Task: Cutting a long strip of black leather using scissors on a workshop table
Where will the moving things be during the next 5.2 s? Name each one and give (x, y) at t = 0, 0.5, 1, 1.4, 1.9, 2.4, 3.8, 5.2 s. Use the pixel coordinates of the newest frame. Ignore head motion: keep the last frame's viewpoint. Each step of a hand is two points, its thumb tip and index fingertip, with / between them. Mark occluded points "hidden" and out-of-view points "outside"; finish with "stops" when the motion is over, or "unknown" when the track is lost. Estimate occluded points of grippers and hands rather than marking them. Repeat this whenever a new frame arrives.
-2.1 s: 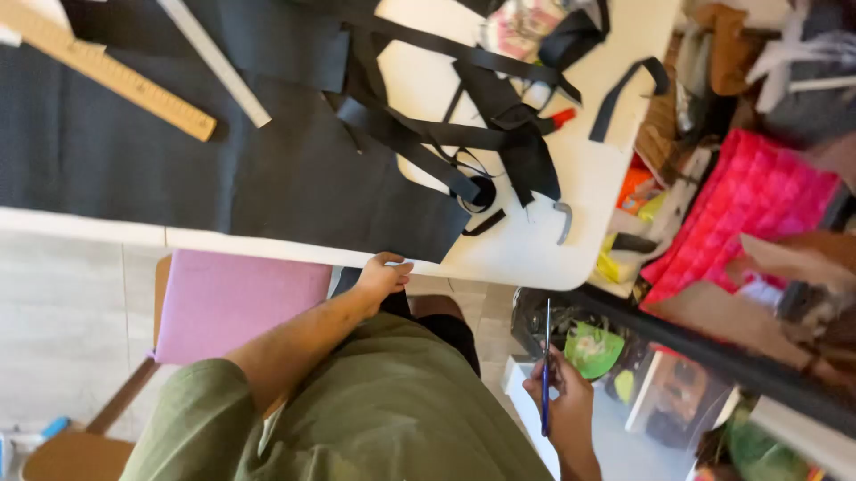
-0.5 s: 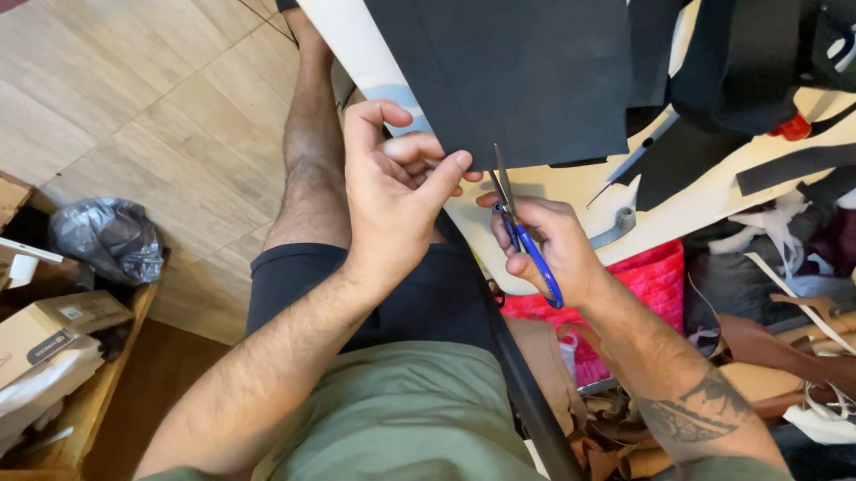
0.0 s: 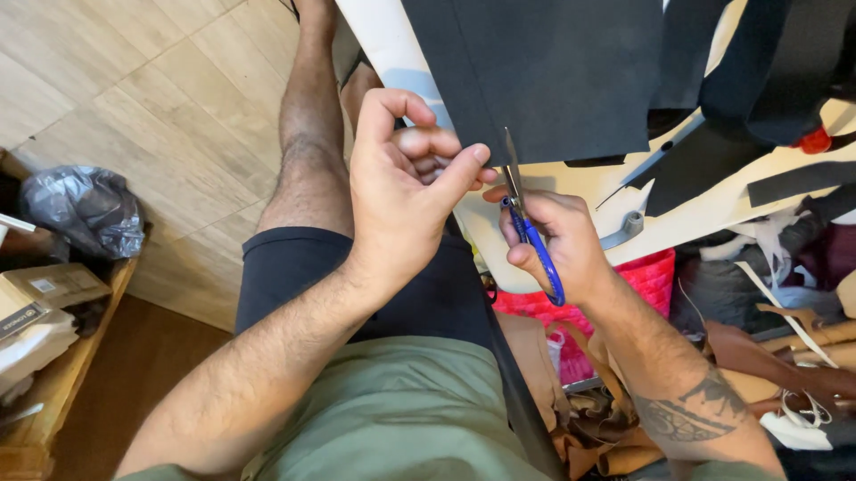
blue-handled scissors: (523, 216) (517, 213) (517, 215) (517, 213) (517, 214) (508, 201) (507, 192) (505, 167)
large black leather sheet: (542, 77) (538, 74) (537, 78) (538, 76) (528, 70) (530, 61) (520, 50) (512, 33)
left hand: (483, 150)/(426, 131) (478, 151)/(427, 136) (479, 152)/(425, 138) (479, 153)/(425, 139) (480, 140)/(422, 113) (461, 122)/(405, 104) (463, 126)/(408, 109) (461, 130)/(409, 106)
right hand: (513, 255)/(494, 214) (509, 249)/(492, 217) (503, 244)/(494, 217) (502, 241)/(493, 215) (498, 234)/(495, 217) (493, 227)/(478, 205) (482, 211)/(481, 200) (477, 187)/(493, 202)

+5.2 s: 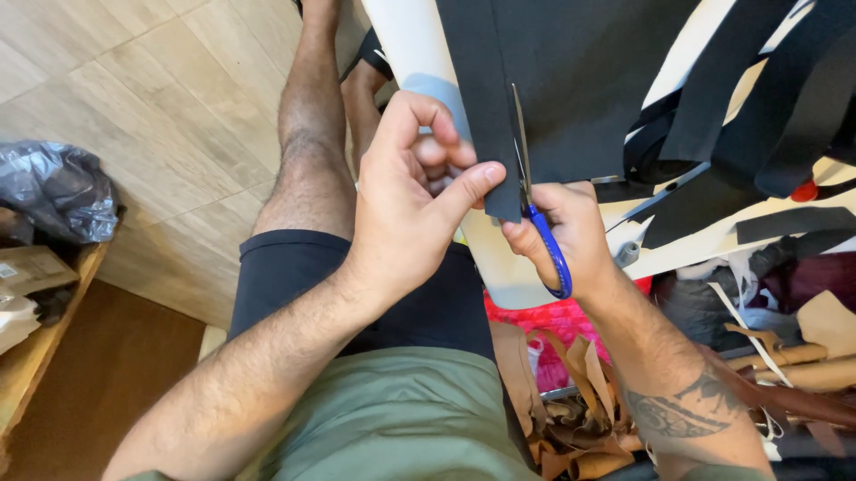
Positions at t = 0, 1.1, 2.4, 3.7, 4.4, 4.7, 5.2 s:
blue-handled scissors: (530, 203) (531, 204) (529, 190) (529, 184) (531, 182) (528, 160) (553, 256)
large black leather sheet: (562, 87) (561, 81) (553, 58) (554, 52) (557, 25) (560, 4) (567, 5)
left hand: (498, 171)/(450, 146) (492, 119)/(434, 78) (479, 93)/(422, 59) (485, 101)/(430, 67) (461, 39)/(387, 3) (460, 40)/(391, 8) (470, 42)/(403, 8)
right hand: (504, 223)/(512, 233) (495, 213)/(519, 250) (493, 203)/(485, 196) (492, 189)/(494, 206) (487, 200)/(485, 194) (490, 174)/(477, 161) (537, 282)/(551, 324)

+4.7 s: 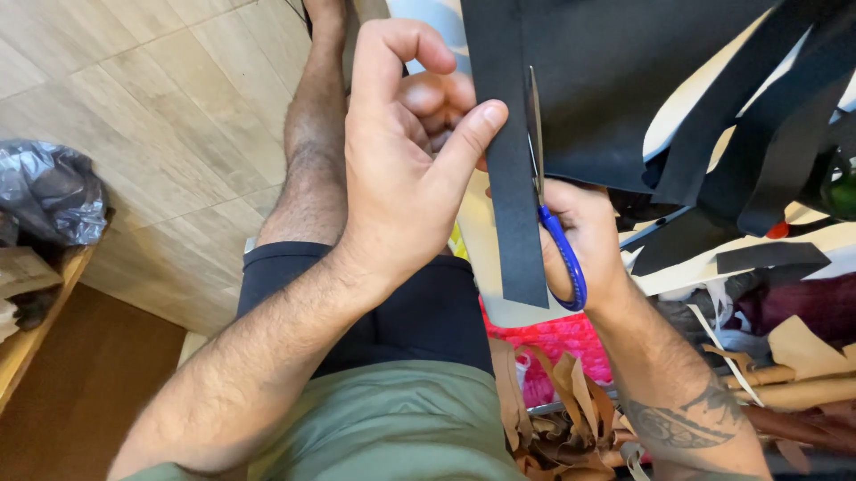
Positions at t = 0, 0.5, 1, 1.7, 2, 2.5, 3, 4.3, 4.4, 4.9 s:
blue-handled scissors: (542, 200) (566, 292) (559, 205) (550, 198) (550, 197) (548, 180) (548, 181) (550, 150) stops
large black leather sheet: (588, 87) (594, 87) (604, 52) (607, 39) (606, 41) (610, 24) (612, 23) outside outside outside
left hand: (498, 105)/(442, 78) (505, 105)/(453, 78) (511, 115)/(460, 81) (513, 115)/(458, 88) (512, 117)/(458, 87) (511, 119)/(457, 92) (512, 122)/(459, 95) (515, 35)/outside (516, 34)/outside (517, 39)/(443, 1)
right hand: (508, 213)/(493, 197) (556, 318)/(561, 352) (540, 239)/(502, 220) (514, 210)/(496, 187) (511, 203)/(493, 186) (515, 196)/(493, 184) (508, 189)/(494, 188) (514, 170)/(492, 149) (512, 167)/(490, 138) (511, 162)/(509, 181)

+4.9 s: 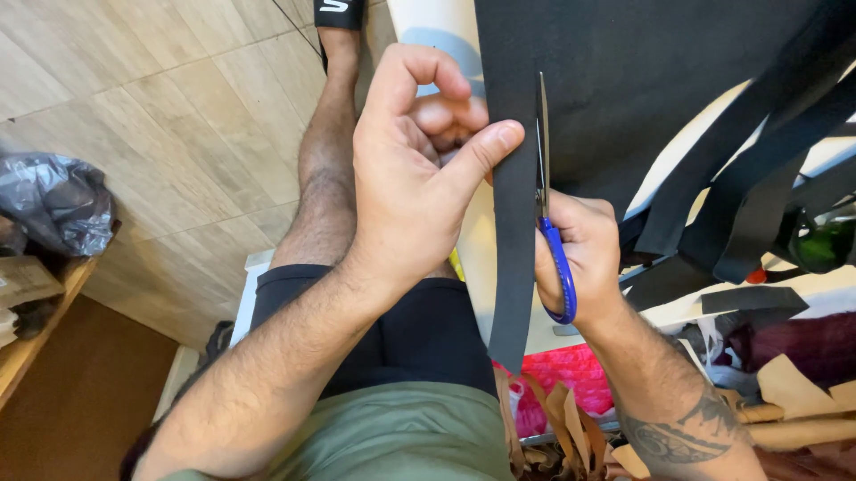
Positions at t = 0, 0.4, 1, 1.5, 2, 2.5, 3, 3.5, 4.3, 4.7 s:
blue-handled scissors: (544, 210) (544, 208) (546, 190) (545, 188) (543, 189) (552, 170) (550, 165) (546, 155) (550, 143) (552, 140)
large black leather sheet: (609, 88) (608, 86) (615, 69) (617, 60) (629, 45) (640, 17) (647, 1) outside outside outside
left hand: (519, 129)/(460, 99) (522, 118)/(467, 82) (511, 73)/(453, 36) (512, 78)/(458, 40) (513, 76)/(461, 32) (509, 31)/outside (504, 31)/outside (505, 36)/outside (517, 42)/outside outside
right hand: (511, 221)/(509, 233) (510, 219)/(514, 240) (511, 211)/(492, 193) (506, 200)/(497, 204) (510, 200)/(512, 220) (518, 193)/(503, 194) (515, 175)/(511, 194) (521, 175)/(530, 214) (518, 158)/(525, 192) (514, 163)/(494, 167)

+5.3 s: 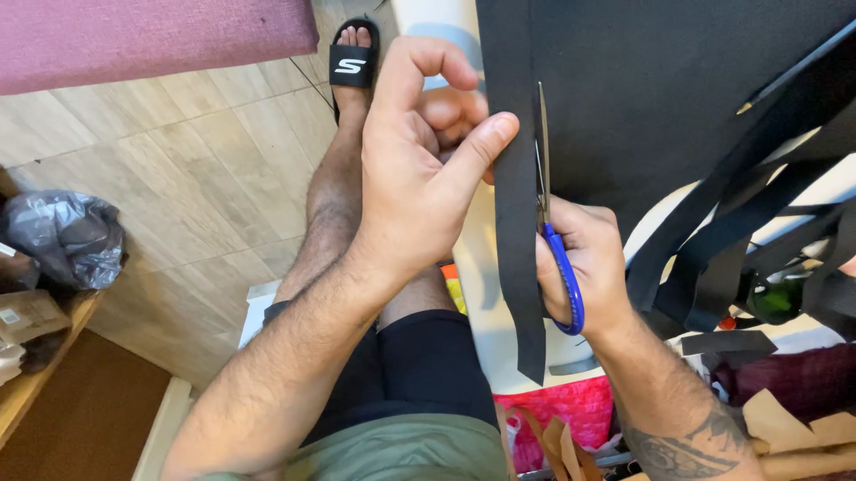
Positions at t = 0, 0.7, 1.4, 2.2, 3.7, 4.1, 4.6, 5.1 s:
blue-handled scissors: (546, 218) (547, 219) (546, 201) (546, 181) (551, 140) (555, 126) (553, 99) (550, 100)
large black leather sheet: (622, 110) (631, 101) (641, 74) (646, 50) outside outside outside outside
left hand: (510, 119)/(467, 89) (506, 82)/(464, 47) (506, 85)/(460, 55) (507, 89)/(464, 59) (505, 97)/(474, 70) outside outside outside
right hand: (517, 232)/(512, 241) (518, 226)/(523, 257) (516, 209)/(520, 241) (511, 188)/(503, 213) (519, 145)/(541, 200) (520, 148)/(521, 173) (516, 109)/(487, 112) (511, 113)/(484, 105)

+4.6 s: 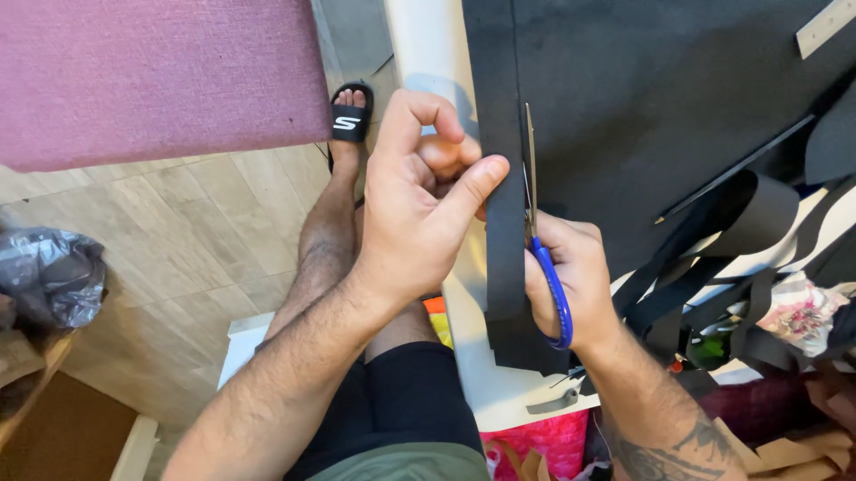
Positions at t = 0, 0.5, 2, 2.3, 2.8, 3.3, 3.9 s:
blue-handled scissors: (534, 234) (531, 232) (532, 211) (532, 198) (529, 199) (531, 174) (533, 165)
large black leather sheet: (622, 127) (618, 122) (652, 68) (651, 52) (652, 44) (656, 31) (653, 21)
left hand: (498, 161)/(455, 142) (499, 162)/(456, 145) (491, 87)/(439, 62) (491, 87)/(438, 60) (490, 91)/(438, 69) (492, 93)/(445, 71) (496, 104)/(448, 81)
right hand: (509, 248)/(484, 230) (505, 246)/(482, 223) (499, 227)/(484, 220) (501, 206)/(481, 194) (498, 205)/(489, 224) (506, 194)/(501, 218) (502, 176)/(476, 184)

